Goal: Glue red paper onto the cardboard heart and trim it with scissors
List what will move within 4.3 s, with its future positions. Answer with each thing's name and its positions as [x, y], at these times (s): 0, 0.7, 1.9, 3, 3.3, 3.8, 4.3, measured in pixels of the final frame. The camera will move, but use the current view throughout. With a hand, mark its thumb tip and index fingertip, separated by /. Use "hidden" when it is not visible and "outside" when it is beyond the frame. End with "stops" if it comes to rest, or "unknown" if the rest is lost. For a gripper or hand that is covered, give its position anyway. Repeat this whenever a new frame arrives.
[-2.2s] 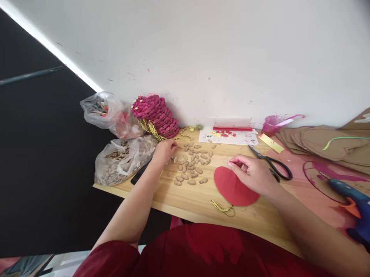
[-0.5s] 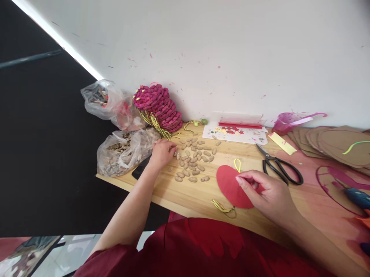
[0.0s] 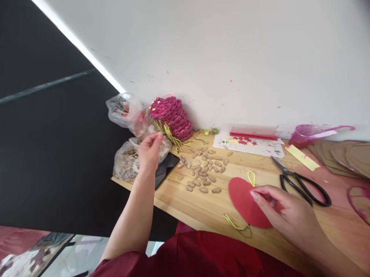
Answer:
left hand: [157, 135]/[156, 134] [180, 153]/[182, 152] [187, 157]/[189, 157] [184, 147]/[185, 148] [112, 115]/[112, 114] [182, 155]/[184, 152] [186, 158]/[190, 157]

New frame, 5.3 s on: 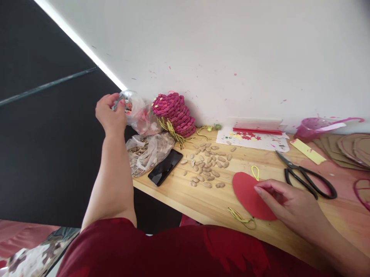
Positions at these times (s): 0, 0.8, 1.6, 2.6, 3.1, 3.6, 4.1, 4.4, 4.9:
left hand: [123, 96]/[123, 95] [190, 154]/[197, 154] [195, 156]/[198, 154] [195, 162]/[196, 162] [193, 157]/[191, 163] [193, 157]/[190, 163] [182, 159]/[187, 159] [183, 163]/[188, 162] [190, 154]/[196, 155]

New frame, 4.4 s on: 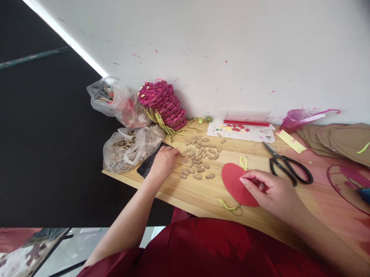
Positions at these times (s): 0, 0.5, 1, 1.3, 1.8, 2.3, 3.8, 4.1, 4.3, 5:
pile of trimmed peanut shells: [199, 156] [199, 156] [199, 156] [199, 156] [202, 153] [206, 150] [203, 152] stops
left hand: [174, 155]/[179, 155] [181, 147]/[187, 147] [182, 153]/[188, 151] [184, 150]/[189, 147] [202, 175]/[200, 154] [207, 164]/[206, 147] unknown
right hand: [245, 181]/[244, 183] [245, 180]/[244, 182] [245, 180]/[244, 182] [244, 179]/[244, 182] [245, 180]/[244, 184] [244, 179]/[243, 183] [249, 173]/[251, 178] [250, 172]/[251, 176] [250, 171]/[251, 175] [247, 173]/[248, 177]

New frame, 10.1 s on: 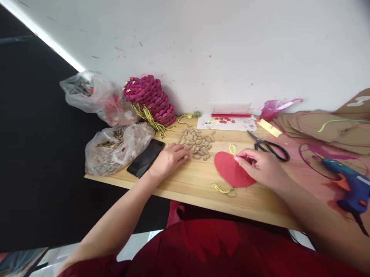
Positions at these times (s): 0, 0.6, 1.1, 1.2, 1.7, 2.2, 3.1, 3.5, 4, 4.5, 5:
black scissors: [267, 145] [267, 145] [267, 145] [267, 145] [267, 145] [267, 145] [264, 146] [261, 145] [259, 148] [246, 159] [244, 158]
peanut shell piece: hidden hidden hidden hidden hidden [195, 156] [206, 150] [204, 152] [220, 158] [233, 158] [232, 158]
left hand: [188, 157]/[190, 156] [190, 154]/[195, 156] [187, 150]/[188, 152] [187, 151]/[190, 151] [196, 151]/[198, 147] [196, 145]/[192, 143] [207, 155]/[204, 142] [205, 156]/[205, 147] [216, 155]/[220, 158] [238, 161]/[234, 159] [237, 162]/[227, 157]
right hand: [237, 158]/[238, 162] [236, 158]/[238, 163] [236, 159]/[238, 163] [236, 159]/[237, 163] [236, 160]/[237, 163] [236, 160]/[238, 163] [265, 147]/[267, 142] [261, 148]/[267, 141] [240, 156]/[244, 157] [236, 162]/[243, 164] [231, 163]/[238, 164]

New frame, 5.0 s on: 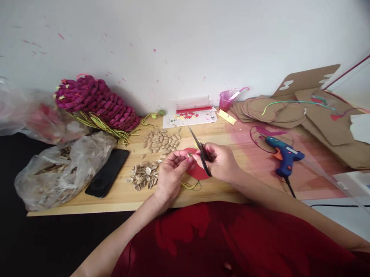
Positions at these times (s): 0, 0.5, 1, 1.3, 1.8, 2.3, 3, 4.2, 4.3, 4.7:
black scissors: [201, 152] [194, 160] [194, 161] [193, 161] [194, 162] [194, 163] [194, 164] [194, 165] [194, 165] [196, 162]
peanut shell piece: [190, 155] [172, 153] [173, 152] [173, 152] [174, 153] stops
left hand: [194, 159]/[187, 155] [174, 156]/[168, 153] [172, 157]/[168, 154] [173, 157]/[169, 155] [174, 158]/[169, 154] [172, 157]/[169, 154] [173, 157]/[170, 154] [172, 158]/[168, 156] stops
right hand: [191, 160]/[199, 158] [190, 170]/[196, 160] [188, 171]/[193, 157] [188, 172]/[194, 159] [187, 171]/[198, 164] [187, 172]/[200, 166] [189, 174]/[204, 169] [188, 172]/[205, 171] [188, 172]/[206, 171] [190, 167]/[204, 167]

